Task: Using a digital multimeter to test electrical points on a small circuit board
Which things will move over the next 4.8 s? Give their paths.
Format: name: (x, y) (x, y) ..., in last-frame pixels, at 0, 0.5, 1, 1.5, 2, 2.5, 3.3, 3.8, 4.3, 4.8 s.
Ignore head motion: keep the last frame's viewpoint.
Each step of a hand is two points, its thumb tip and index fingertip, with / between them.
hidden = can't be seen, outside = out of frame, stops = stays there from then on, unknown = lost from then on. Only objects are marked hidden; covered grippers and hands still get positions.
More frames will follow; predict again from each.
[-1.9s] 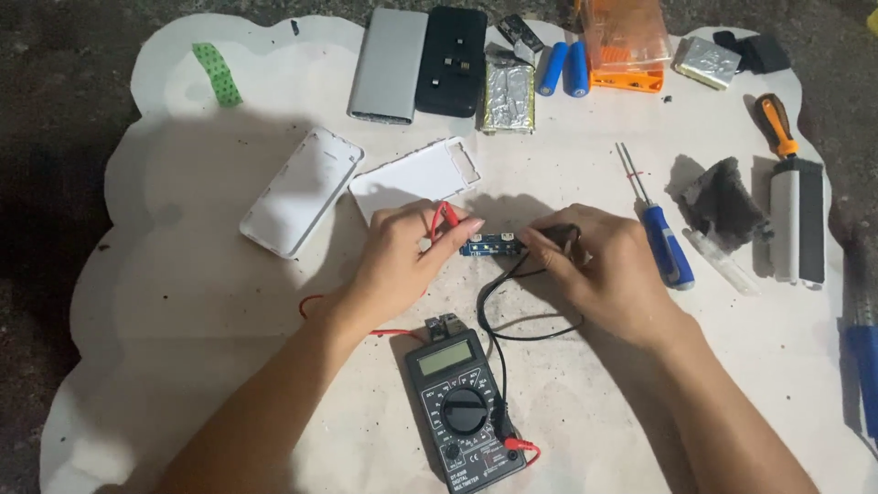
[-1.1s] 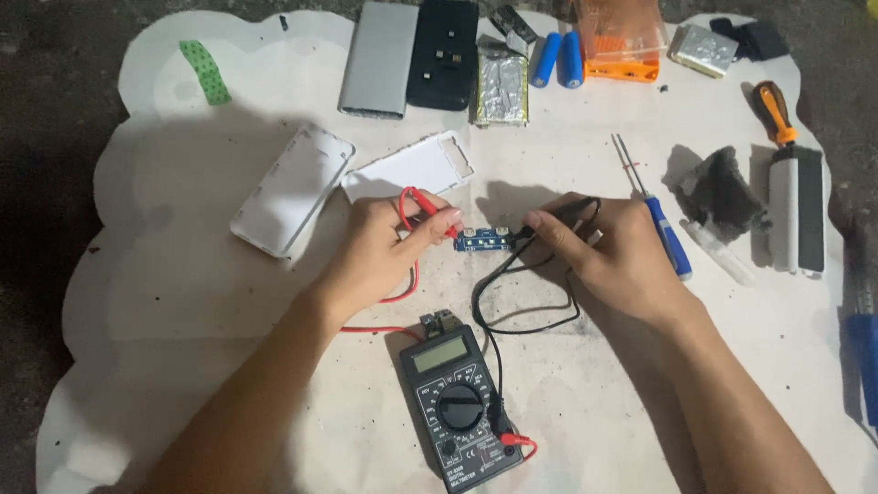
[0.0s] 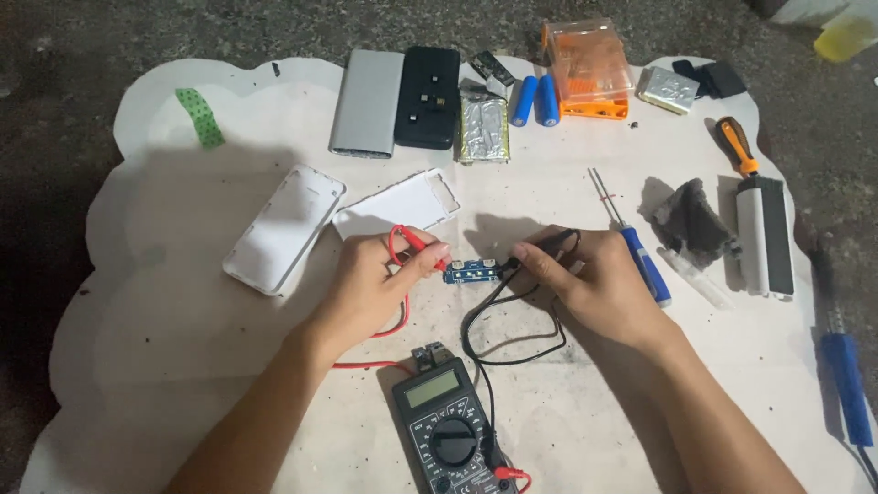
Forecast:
black multimeter probe: (540, 248) (544, 244) (542, 243) (541, 244) (542, 251) (543, 250) (550, 234) (545, 239) (542, 239) (553, 232)
right hand: (507, 251)/(511, 258) (510, 250)/(502, 263) (513, 249)/(511, 255) (506, 252)/(504, 262) (512, 246)/(506, 253) (513, 253)/(506, 259) (511, 234)/(518, 257) (509, 236)/(509, 253) (508, 242)/(513, 254) (521, 229)/(519, 245)

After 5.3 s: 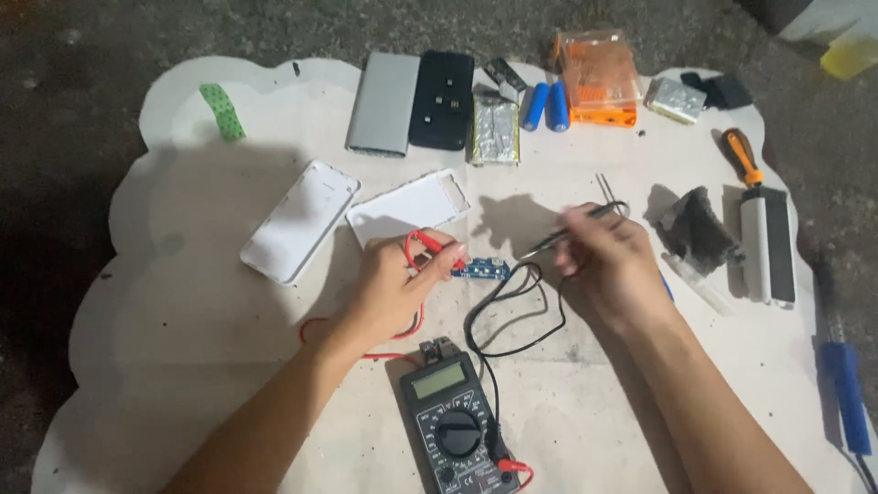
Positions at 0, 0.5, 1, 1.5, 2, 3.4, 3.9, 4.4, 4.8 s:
red multimeter probe: (436, 247) (435, 245) (455, 253) (430, 241) (455, 251) (440, 240) stops
black multimeter probe: (571, 229) (587, 237) (551, 242) (541, 245) stops
left hand: (457, 253)/(460, 258) (455, 249)/(457, 253) (480, 263)/(481, 261) (449, 242)/(455, 239) (476, 259)/(478, 256) (462, 242)/(466, 240) stops
right hand: (572, 211)/(571, 227) (610, 202)/(584, 229) (550, 217)/(532, 245) (531, 225)/(518, 257) (527, 222)/(514, 249) stops

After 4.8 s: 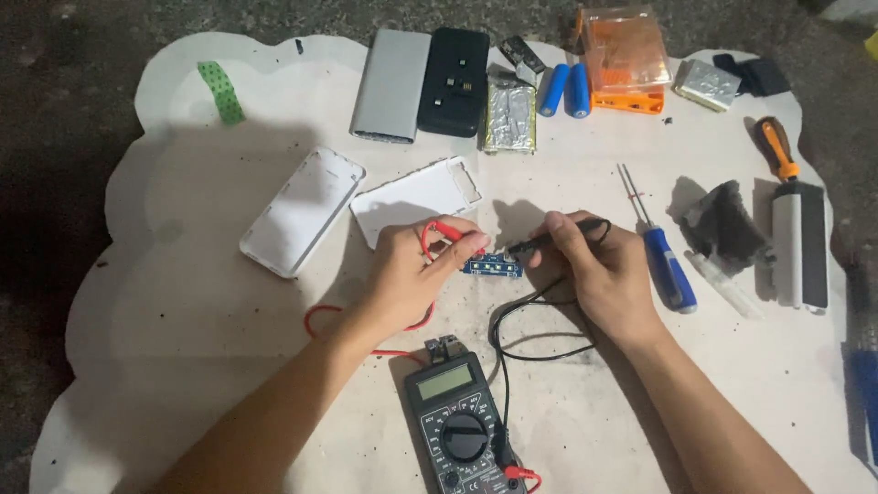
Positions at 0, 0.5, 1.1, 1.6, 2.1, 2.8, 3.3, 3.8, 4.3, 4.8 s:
red multimeter probe: (456, 235) (455, 234) (444, 229) stops
black multimeter probe: (553, 237) (561, 236) (780, 213) (569, 240) (560, 240) (558, 240) (558, 241) (559, 239) (553, 244) (551, 243)
right hand: (542, 213)/(523, 240) (558, 210)/(538, 237) (794, 170)/(797, 208) (575, 211)/(550, 240) (564, 213)/(544, 241) (562, 213)/(543, 241) (561, 211)/(545, 239) (562, 212)/(542, 237) (555, 216)/(541, 244) (552, 220)/(539, 248)

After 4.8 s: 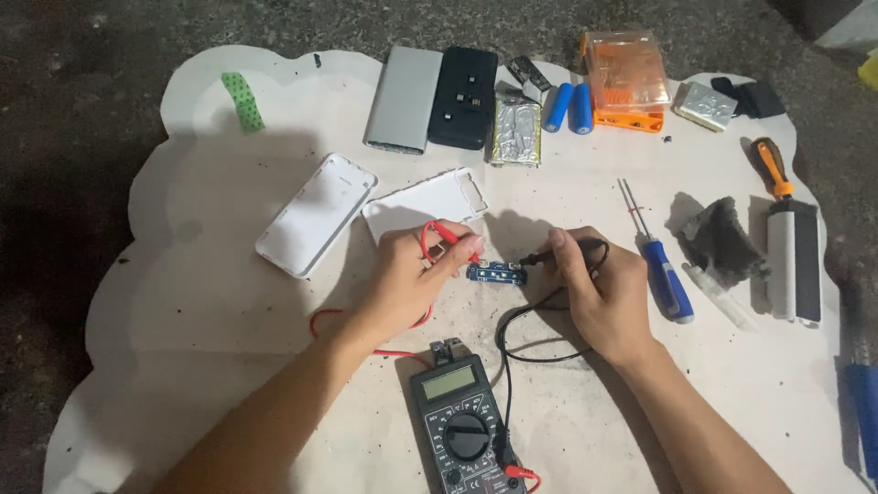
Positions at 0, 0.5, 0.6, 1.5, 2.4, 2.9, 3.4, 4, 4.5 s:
left hand: (474, 246)/(477, 247) (475, 247)/(479, 250) (477, 247)/(479, 249) (485, 258)/(488, 257) (487, 256)/(493, 255) (485, 256)/(491, 255) (484, 257)/(487, 256) (482, 253)/(488, 253) (475, 250)/(479, 253)
right hand: (557, 232)/(544, 259) (558, 233)/(545, 256) (551, 240)/(538, 263) (539, 242)/(523, 269) (534, 240)/(517, 260) (533, 240)/(517, 263) (531, 239)/(518, 260) (548, 226)/(529, 252) (553, 232)/(535, 263)

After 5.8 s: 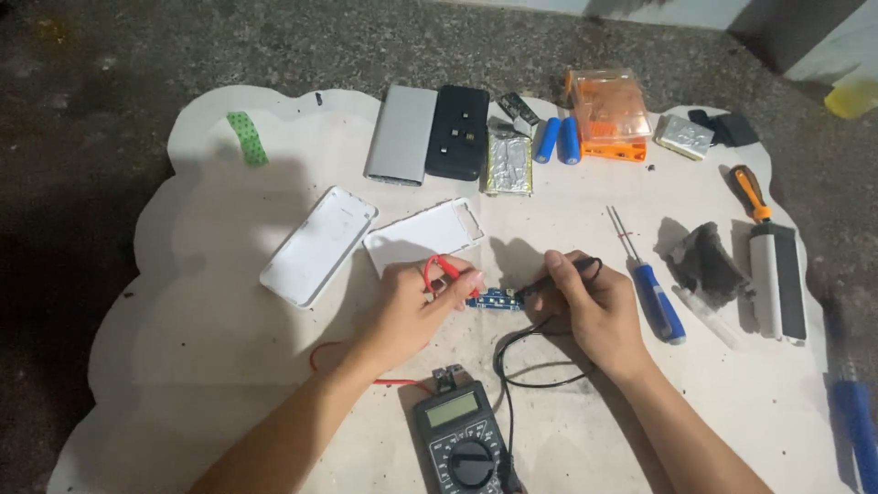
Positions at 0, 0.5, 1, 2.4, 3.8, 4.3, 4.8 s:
red multimeter probe: (454, 273) (458, 283) (468, 286) (452, 276) (454, 280) (455, 279) (447, 274)
black multimeter probe: (554, 279) (561, 278) (559, 276) (528, 286) (525, 295) (525, 295) (555, 278)
left hand: (479, 279)/(481, 281) (496, 297)/(499, 293) (491, 293)/(500, 288) (480, 284)/(486, 275) (479, 291)/(483, 285) (476, 283)/(483, 283) (475, 274)/(483, 270)
right hand: (542, 258)/(527, 283) (564, 254)/(549, 285) (561, 254)/(552, 297) (534, 305)/(529, 281) (524, 302)/(524, 285) (559, 300)/(553, 288) (560, 287)/(553, 280)

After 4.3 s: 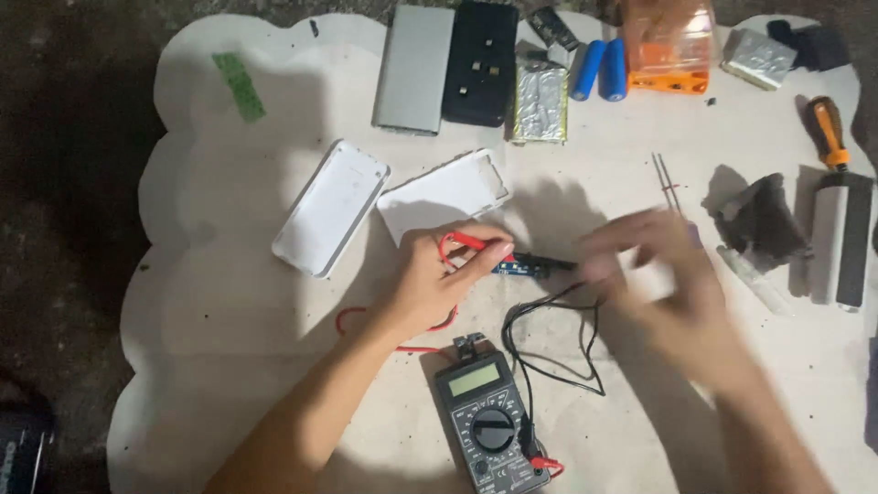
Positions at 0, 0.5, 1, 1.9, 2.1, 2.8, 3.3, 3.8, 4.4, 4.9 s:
red multimeter probe: (477, 244) (468, 240) (469, 243) (460, 232) (463, 234) (465, 237) (464, 235) (466, 238) (468, 242) (466, 230)
black multimeter probe: (553, 263) (588, 241) (590, 274) (585, 271) (584, 270) (587, 272) (595, 265) (590, 277) (601, 264) (644, 236)
left hand: (500, 250)/(507, 247) (499, 241)/(507, 233) (500, 250)/(507, 236) (481, 234)/(489, 233) (482, 232)/(489, 234) (482, 237)/(484, 246) (479, 235)/(486, 241) (482, 239)/(486, 245) (487, 242)/(492, 248) (479, 224)/(482, 237)
right hand: (591, 268)/(584, 254) (592, 249)/(584, 240) (578, 275)/(561, 262) (567, 273)/(555, 260) (572, 274)/(560, 261) (571, 273)/(558, 258) (587, 271)/(577, 251) (583, 280)/(567, 258) (601, 263)/(578, 234) (660, 301)/(627, 188)

